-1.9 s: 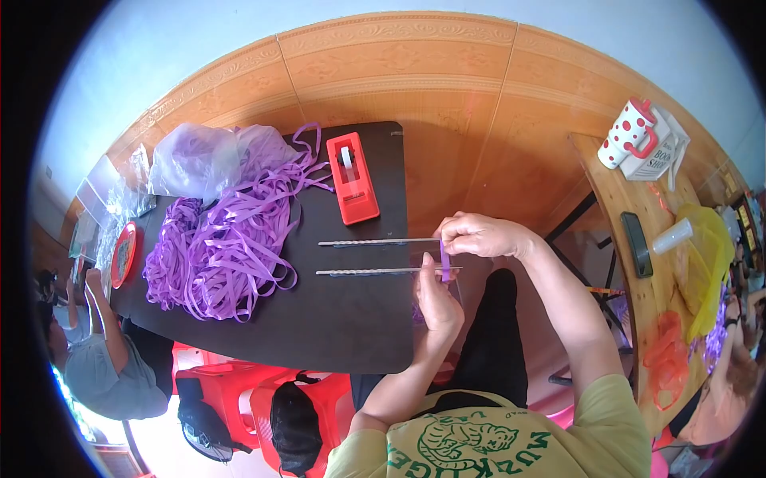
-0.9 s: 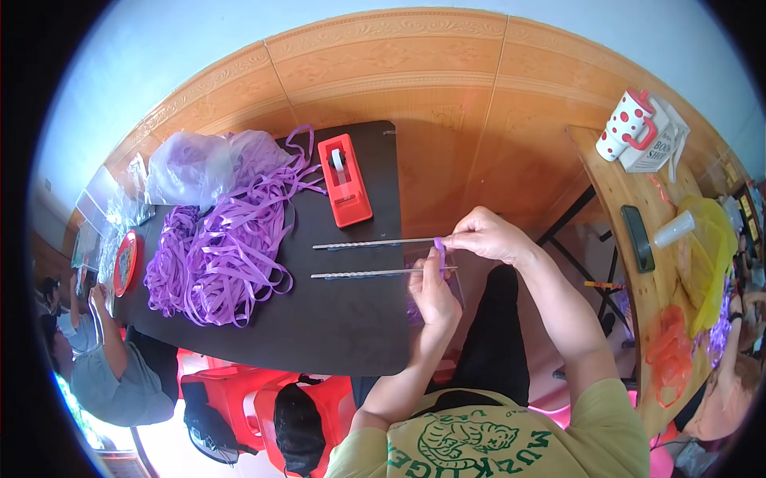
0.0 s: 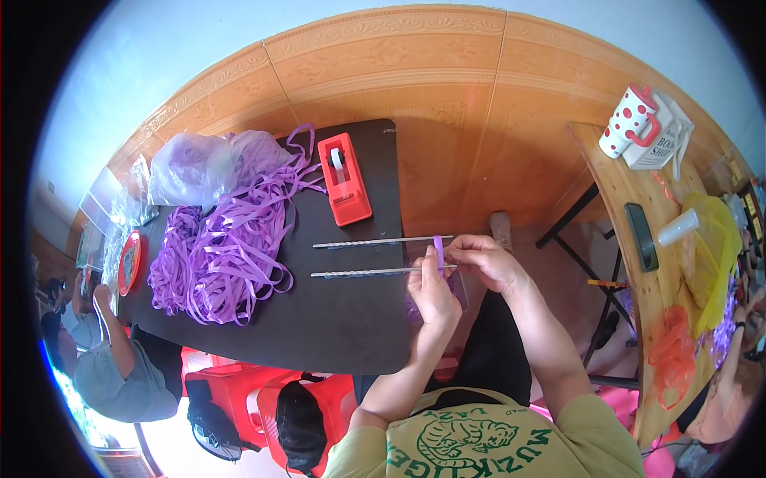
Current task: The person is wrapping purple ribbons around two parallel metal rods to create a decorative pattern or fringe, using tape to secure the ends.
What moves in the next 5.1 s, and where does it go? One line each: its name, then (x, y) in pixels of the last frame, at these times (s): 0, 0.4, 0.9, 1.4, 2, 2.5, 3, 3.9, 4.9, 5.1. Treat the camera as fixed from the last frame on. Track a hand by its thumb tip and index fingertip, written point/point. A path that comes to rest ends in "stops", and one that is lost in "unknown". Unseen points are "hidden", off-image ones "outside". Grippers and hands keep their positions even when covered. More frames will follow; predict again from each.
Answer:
left hand: (427, 249)/(436, 266) (435, 263)/(440, 268) (439, 266)/(446, 270) (443, 263)/(446, 262) (446, 265)/(447, 258) (445, 260)/(448, 252) (448, 262)/(450, 256) (438, 265)/(442, 261) (435, 264)/(440, 267) (466, 299)/(465, 289)
right hand: (455, 249)/(450, 253) (443, 254)/(435, 259) (437, 254)/(428, 255) (442, 245)/(435, 244) (446, 260)/(443, 256) (444, 252)/(437, 249) (439, 254)/(441, 251) (454, 257)/(453, 254) (446, 255)/(433, 242) (452, 235)/(441, 222)

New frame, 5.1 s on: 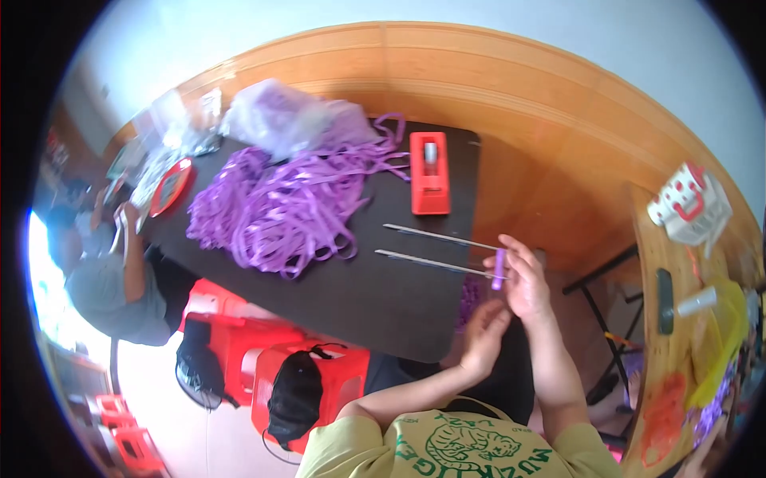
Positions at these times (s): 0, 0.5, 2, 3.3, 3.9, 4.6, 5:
purple ribbon: (498, 269) (547, 272) hidden hidden hidden hidden hidden
purple ribbon: hidden hidden (541, 356) (492, 262) (486, 262) (476, 262) (468, 279)
left hand: (506, 314)/(506, 305) (500, 412)/(504, 409) (521, 371)/(535, 358) (492, 270)/(494, 269) (490, 269)/(486, 259) (486, 276)/(485, 265) (469, 309)/(466, 300)
right hand: (513, 252)/(503, 238) (547, 260)/(553, 251) (523, 369)/(538, 341) (498, 254)/(491, 248) (477, 296)/(476, 293) (461, 320)/(461, 318) (461, 318)/(460, 316)

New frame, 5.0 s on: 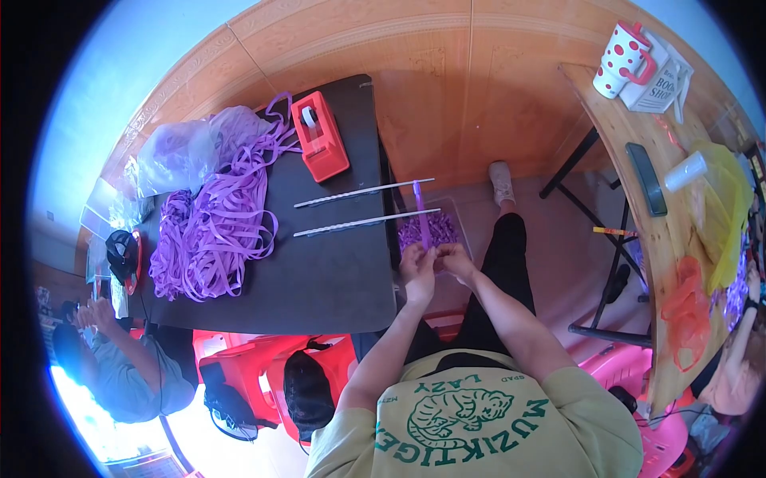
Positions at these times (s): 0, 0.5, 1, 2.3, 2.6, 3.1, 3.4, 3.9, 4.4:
purple ribbon: (423, 220) (427, 228) (430, 229) (430, 209) (429, 200) (429, 212) (434, 216) (438, 238) (432, 227)
left hand: (432, 250)/(426, 242) (438, 269)/(437, 268) (442, 278)/(440, 267) (438, 239)/(434, 237) (428, 210)/(427, 202) (426, 210)/(423, 203) (431, 214)/(429, 208) (430, 218)/(434, 216) (439, 248)/(445, 247)
right hand: (433, 261)/(432, 259) (431, 255)/(431, 252) (433, 256)/(431, 254) (436, 258)/(438, 257) (436, 257)/(438, 256) (439, 275)/(435, 271) (438, 281)/(433, 274) (445, 296)/(444, 290) (452, 233)/(442, 220)

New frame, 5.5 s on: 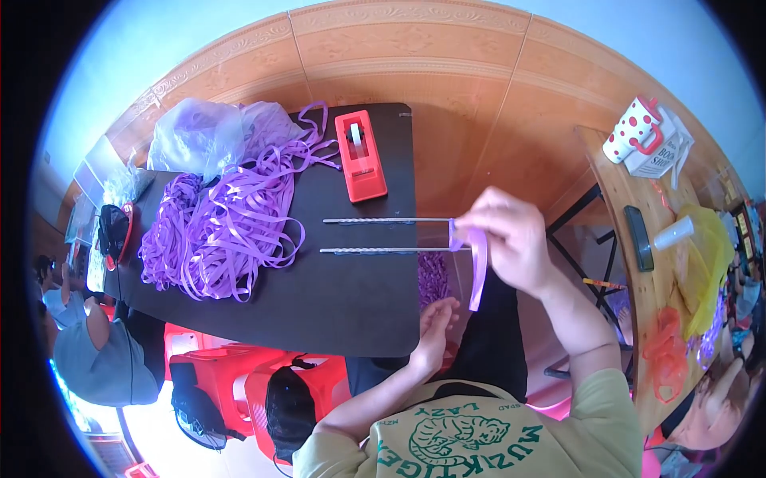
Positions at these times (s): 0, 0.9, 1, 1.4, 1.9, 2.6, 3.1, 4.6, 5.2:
purple ribbon: (474, 245) (456, 231) (452, 237) (447, 252) (452, 266) (451, 266) (451, 266) (455, 274) (455, 212)
left hand: (449, 308)/(457, 300) (455, 231)/(450, 212) (451, 236)/(454, 223) (446, 282)/(451, 275) (452, 316)/(458, 312) (446, 318)/(454, 314) (442, 327)/(451, 321) (438, 315)/(450, 311) (451, 255)/(456, 247)
right hand: (466, 232)/(462, 224) (448, 215)/(444, 218) (445, 228)/(442, 230) (481, 251)/(482, 242) (461, 301)/(453, 286) (455, 309)/(456, 306) (449, 319)/(449, 319) (457, 299)/(451, 291) (447, 197)/(449, 201)

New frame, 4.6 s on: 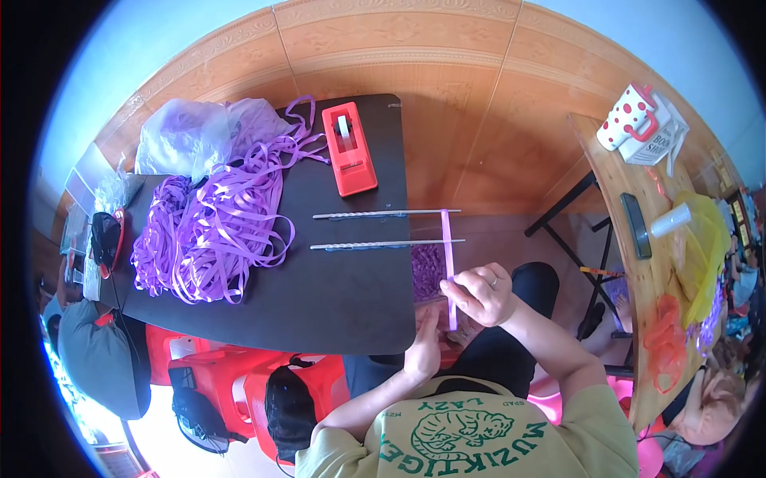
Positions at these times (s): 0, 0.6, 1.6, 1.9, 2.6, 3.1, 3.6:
purple ribbon: (450, 265) (447, 202) (444, 228) (443, 226) (447, 227) (454, 228) hidden
left hand: (434, 308)/(446, 304) (445, 246)/(450, 238) (447, 230)/(446, 214) (446, 239)/(445, 222) (450, 252)/(450, 237) (455, 253)/(458, 238) (453, 257)/(458, 240)
right hand: (453, 290)/(446, 283) (439, 187)/(441, 191) (456, 238)/(450, 239) (471, 257)/(466, 259) (490, 239)/(488, 235) (365, 150)/(372, 145) (361, 166)/(360, 170)

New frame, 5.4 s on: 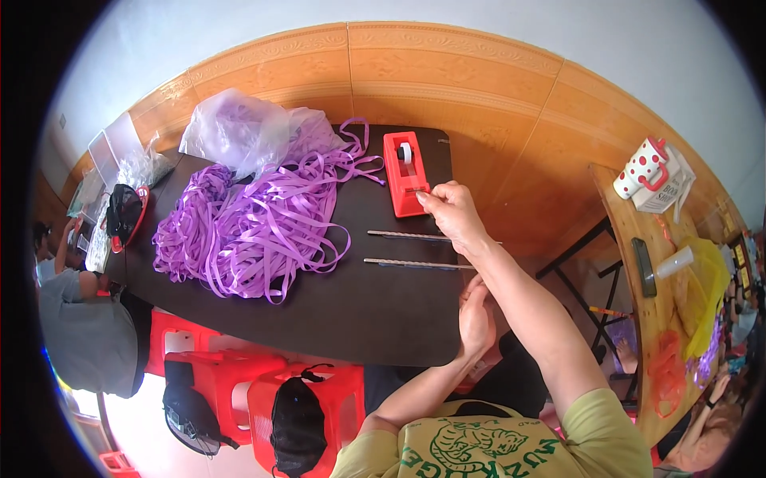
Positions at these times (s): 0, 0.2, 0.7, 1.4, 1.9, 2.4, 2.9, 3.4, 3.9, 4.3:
purple ribbon: hidden (489, 273) (488, 260) (485, 262) (484, 263) (482, 262) (482, 263) (480, 261) (483, 258) (489, 255)
left hand: (484, 282)/(497, 267) (486, 282)/(493, 270) (466, 268)/(482, 270) (466, 256)/(478, 260) (475, 254)/(482, 263) (475, 255)/(480, 267) (474, 256)/(480, 268) (476, 268)/(482, 271) (483, 271)/(487, 275) (487, 268)/(490, 271)
right hand: (418, 196)/(428, 213) (430, 202)/(437, 216) (500, 254)/(507, 261) (492, 253)/(490, 260) (495, 254)/(491, 261) (501, 242)/(492, 253) (500, 254)/(495, 256) (473, 260)/(466, 260) (474, 257)/(465, 258) (492, 239)/(483, 234)

